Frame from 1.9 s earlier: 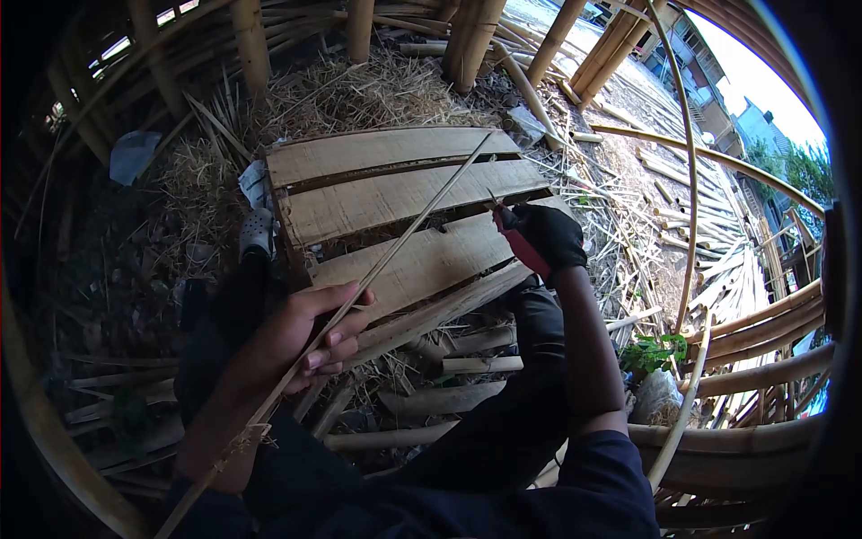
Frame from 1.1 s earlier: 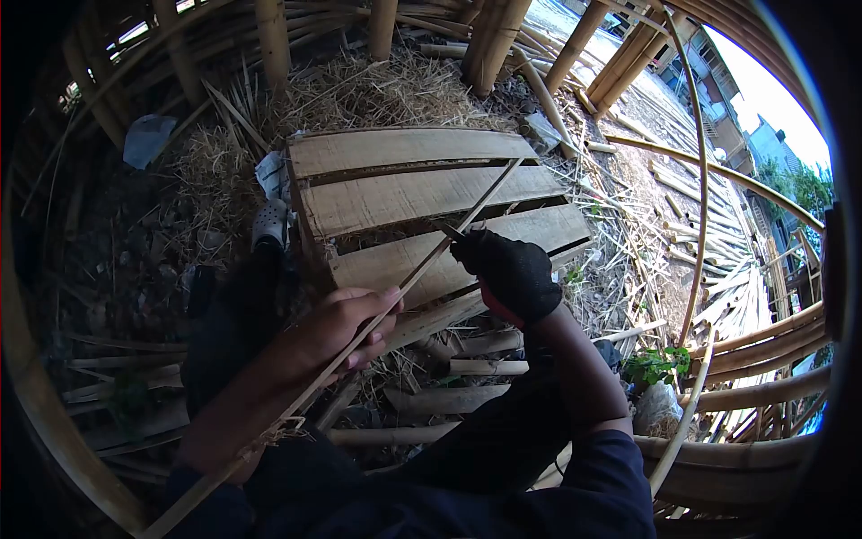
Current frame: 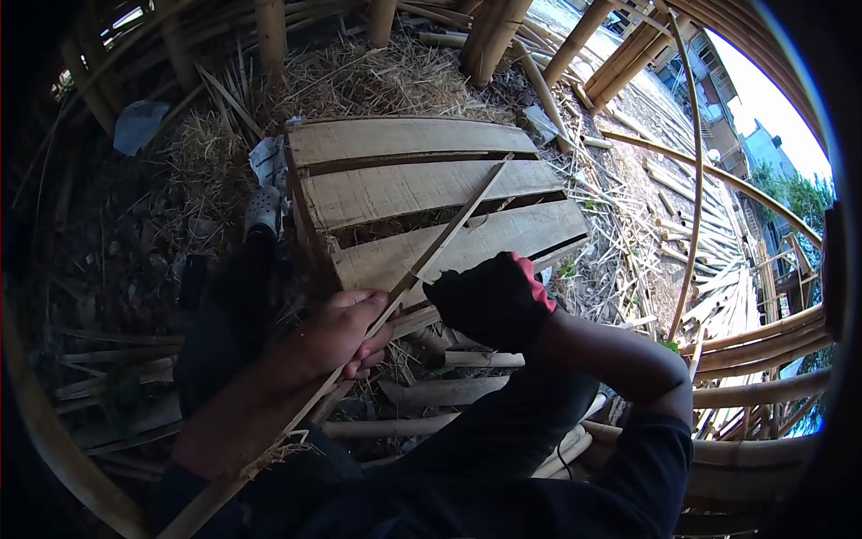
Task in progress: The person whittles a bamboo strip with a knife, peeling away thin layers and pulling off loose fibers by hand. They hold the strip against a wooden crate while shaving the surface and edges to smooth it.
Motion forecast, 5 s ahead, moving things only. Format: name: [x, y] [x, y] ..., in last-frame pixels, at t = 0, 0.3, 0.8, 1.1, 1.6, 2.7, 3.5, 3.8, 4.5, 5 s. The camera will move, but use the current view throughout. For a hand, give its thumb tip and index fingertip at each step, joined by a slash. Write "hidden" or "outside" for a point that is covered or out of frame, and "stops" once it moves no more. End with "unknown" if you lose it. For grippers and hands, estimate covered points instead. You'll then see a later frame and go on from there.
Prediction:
long thin bamboo strip: [392, 299] [382, 307] [383, 306] [374, 302] [394, 313] [384, 305] [387, 300] [383, 296] [356, 279] [404, 331]
small knife: [423, 282] [416, 279] [441, 224] [437, 214] [492, 174] [453, 214] [473, 164] [474, 157] [526, 154] [529, 175]
left hand: [389, 294]/[401, 318] [382, 291]/[395, 315] [387, 285]/[398, 304] [382, 278]/[394, 296] [405, 294]/[413, 316] [385, 289]/[398, 308] [392, 280]/[401, 298] [388, 282]/[395, 298] [343, 284]/[360, 304] [388, 326]/[398, 349]
right hand: [441, 297]/[452, 291] [440, 290]/[443, 284] [461, 239]/[455, 231] [458, 227]/[460, 220] [501, 182]/[508, 188] [469, 230]/[462, 223] [484, 175]/[482, 172] [482, 163]/[486, 160] [533, 158]/[540, 162] [526, 194]/[523, 207]

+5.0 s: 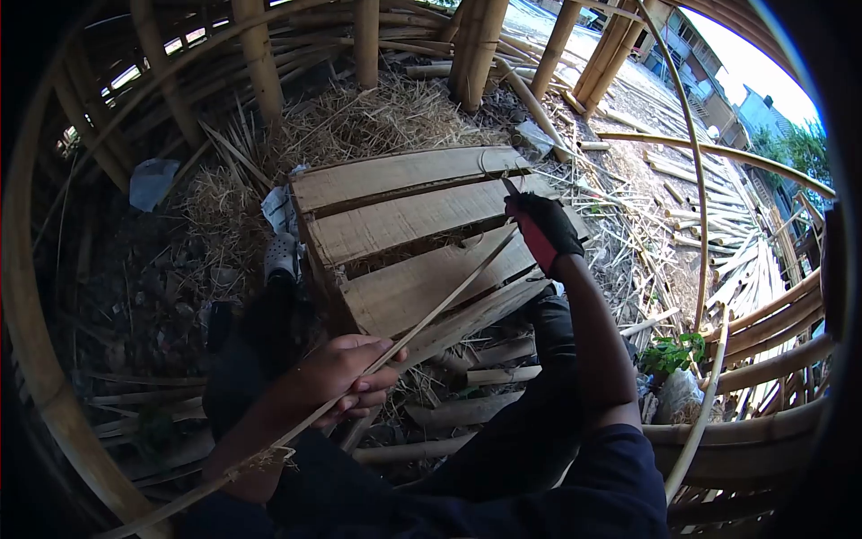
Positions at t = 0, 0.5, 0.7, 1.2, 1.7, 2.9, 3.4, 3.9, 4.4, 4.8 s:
long thin bamboo strip: [401, 342] [400, 333] [397, 333] [393, 335] [389, 339] [385, 335] [375, 330] [383, 327] [378, 324] [386, 327]
small knife: [512, 190] [525, 206] [526, 198] [520, 206] [505, 213] [514, 210] [520, 210] [523, 210] [513, 210] [480, 234]
left hand: [387, 339]/[398, 359] [387, 334]/[401, 353] [390, 334]/[401, 353] [387, 331]/[399, 352] [387, 331]/[400, 351] [385, 345]/[394, 344] [371, 337]/[381, 337] [375, 336]/[384, 342] [372, 325]/[382, 335] [378, 329]/[388, 342]
right hand: [511, 208]/[512, 220] [525, 217]/[529, 231] [526, 205]/[528, 224] [523, 209]/[529, 224] [513, 214]/[524, 228] [518, 216]/[528, 235] [523, 216]/[529, 235] [526, 210]/[537, 227] [518, 222]/[526, 234] [485, 237]/[506, 257]

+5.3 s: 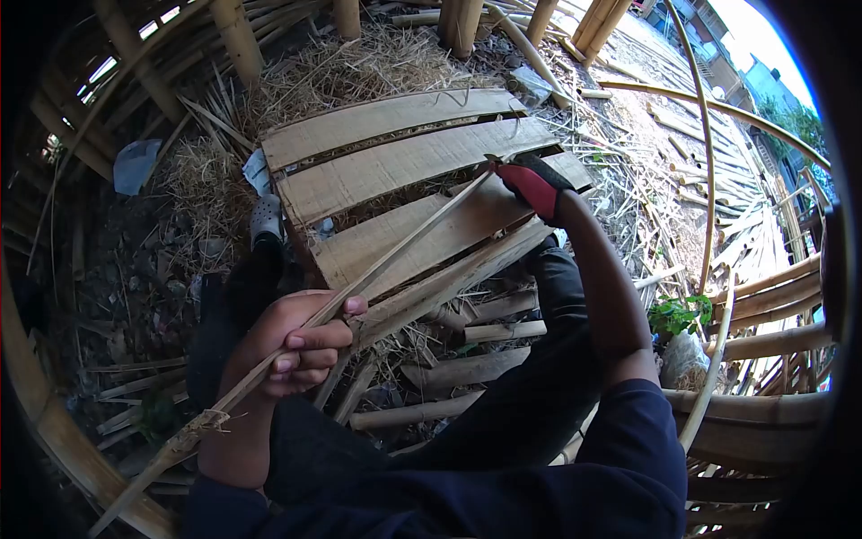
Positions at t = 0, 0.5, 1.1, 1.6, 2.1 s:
long thin bamboo strip: [347, 291] [343, 289] [343, 289] [367, 296] [243, 273]
small knife: [494, 159] [495, 165] [484, 178] [426, 209] [408, 130]
left hand: [333, 301]/[347, 303] [336, 306]/[346, 300] [338, 305]/[350, 298] [352, 296]/[372, 316] [219, 247]/[276, 262]
right hand: [490, 171]/[516, 196] [497, 170]/[516, 198] [481, 186]/[509, 213] [430, 233]/[432, 218] [402, 159]/[401, 150]

